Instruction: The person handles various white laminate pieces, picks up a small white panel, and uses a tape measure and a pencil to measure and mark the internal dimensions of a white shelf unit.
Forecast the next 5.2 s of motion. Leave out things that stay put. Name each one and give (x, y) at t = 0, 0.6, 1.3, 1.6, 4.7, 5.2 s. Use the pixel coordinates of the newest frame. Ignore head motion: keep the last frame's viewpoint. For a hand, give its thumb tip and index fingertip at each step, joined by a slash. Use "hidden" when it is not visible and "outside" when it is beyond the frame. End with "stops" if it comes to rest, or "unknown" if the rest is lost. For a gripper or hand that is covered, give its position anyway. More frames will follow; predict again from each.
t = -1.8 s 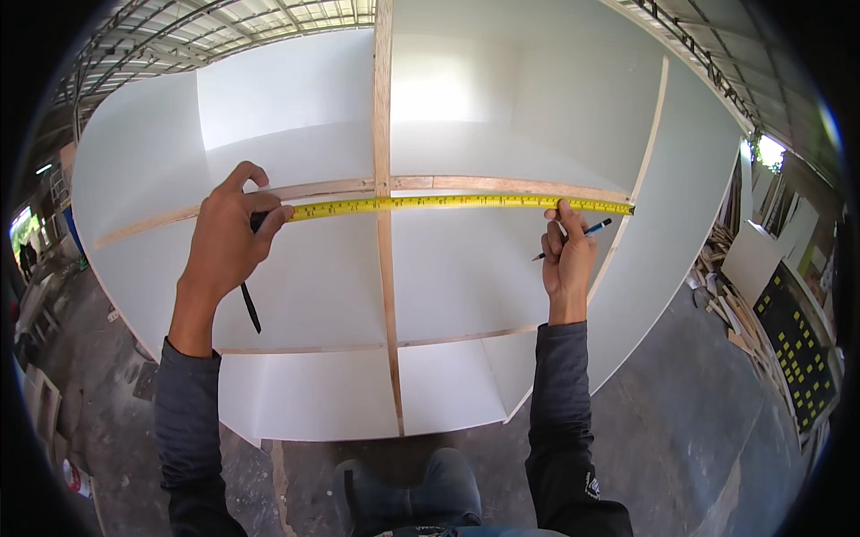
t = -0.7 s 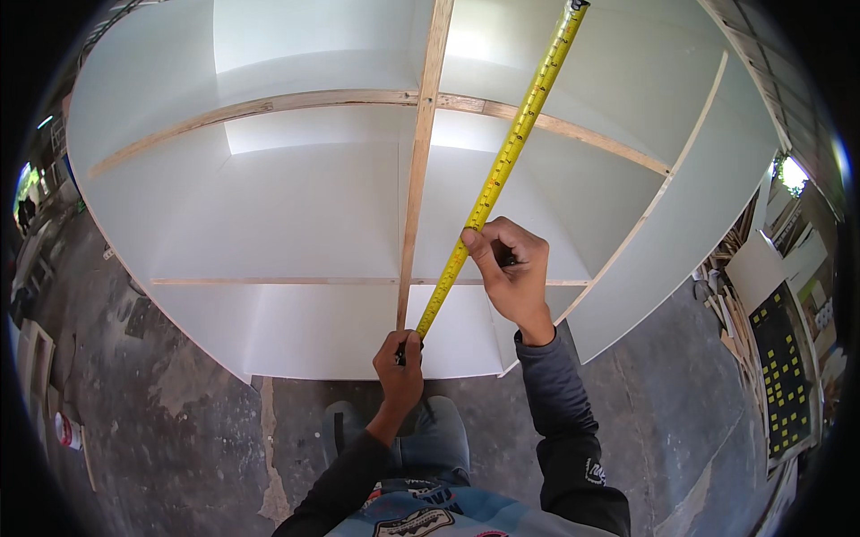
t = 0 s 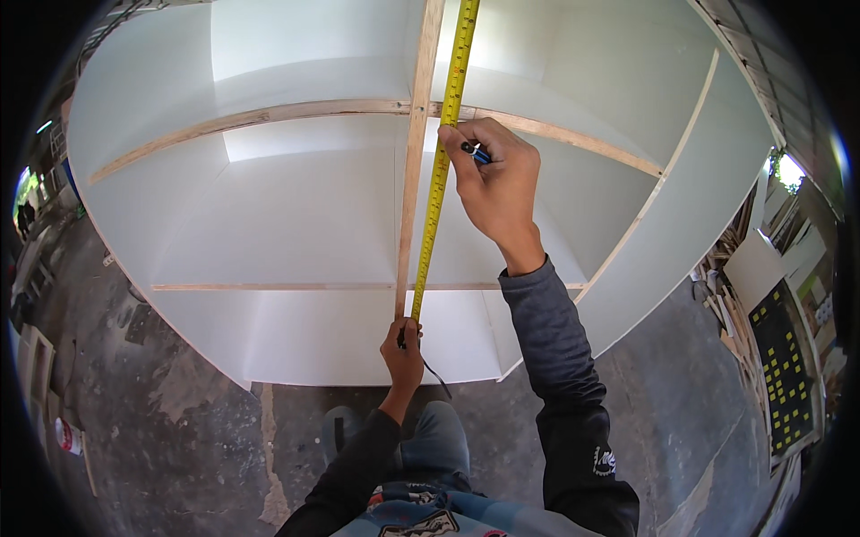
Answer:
yellow tape measure with black case: (437, 195) (433, 169) (441, 169) (438, 175) hidden hidden
blue pencil: (477, 153) (470, 133) (479, 130) (483, 117) (402, 328) (402, 328)
right hand: (449, 133)/(454, 137) (450, 129)/(449, 124) (446, 110)/(455, 119) (448, 105)/(461, 115) (398, 319)/(408, 300) (398, 319)/(407, 301)

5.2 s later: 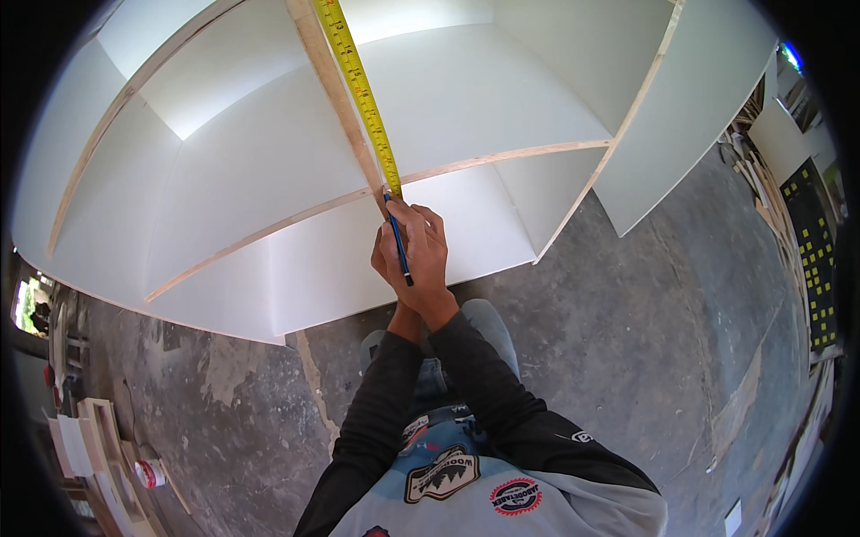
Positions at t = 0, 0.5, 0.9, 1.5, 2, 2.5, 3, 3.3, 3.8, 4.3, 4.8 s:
yellow tape measure with black case: hidden hidden (469, 192) (352, 278) (371, 269) (366, 253) (374, 256) (376, 255) (373, 212) (379, 215) (402, 214)
blue pencil: (398, 238) (419, 243) (537, 253) (472, 290) (413, 306) (411, 309) (419, 307) (415, 307) (419, 301) (424, 298) (438, 294)
right hand: (391, 229)/(395, 205) (413, 228)/(418, 203) (577, 228)/(545, 194) (487, 267)/(464, 267) (414, 290)/(400, 294) (415, 284)/(409, 288) (418, 279)/(411, 286) (417, 280)/(411, 286) (419, 270)/(412, 277) (419, 267)/(412, 277) (454, 276)/(435, 273)

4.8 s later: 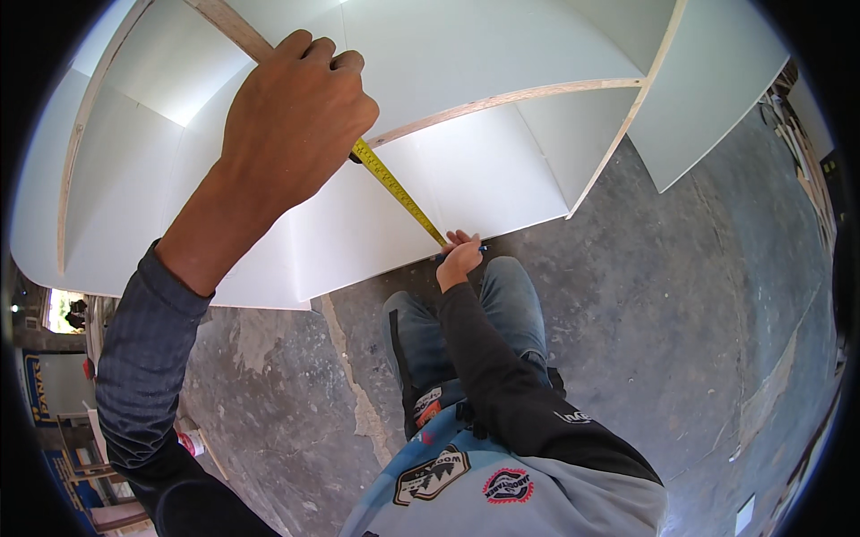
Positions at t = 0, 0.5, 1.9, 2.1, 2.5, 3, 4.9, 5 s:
yellow tape measure with black case: (384, 177) (379, 172) (365, 155) (365, 154) (366, 154) (380, 174) stops
blue pencil: (461, 252) (457, 202) (404, 206) (403, 208) (404, 209) (460, 215) (466, 214) (468, 213)
right hand: (478, 233)/(457, 230) (482, 194)/(444, 186) (382, 182)/(386, 159) (382, 182)/(386, 159) (384, 184)/(390, 163) (470, 202)/(455, 187) (449, 204)/(451, 194) (453, 202)/(454, 193)

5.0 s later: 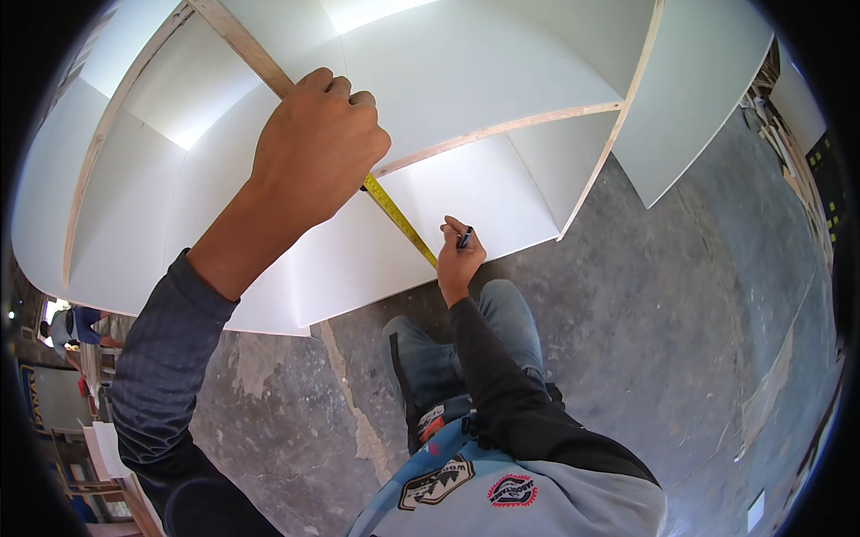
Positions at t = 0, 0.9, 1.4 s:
blue pencil: (462, 238) (459, 255) (453, 263)
right hand: (448, 228)/(448, 220) (442, 250)/(431, 245) (437, 257)/(427, 259)

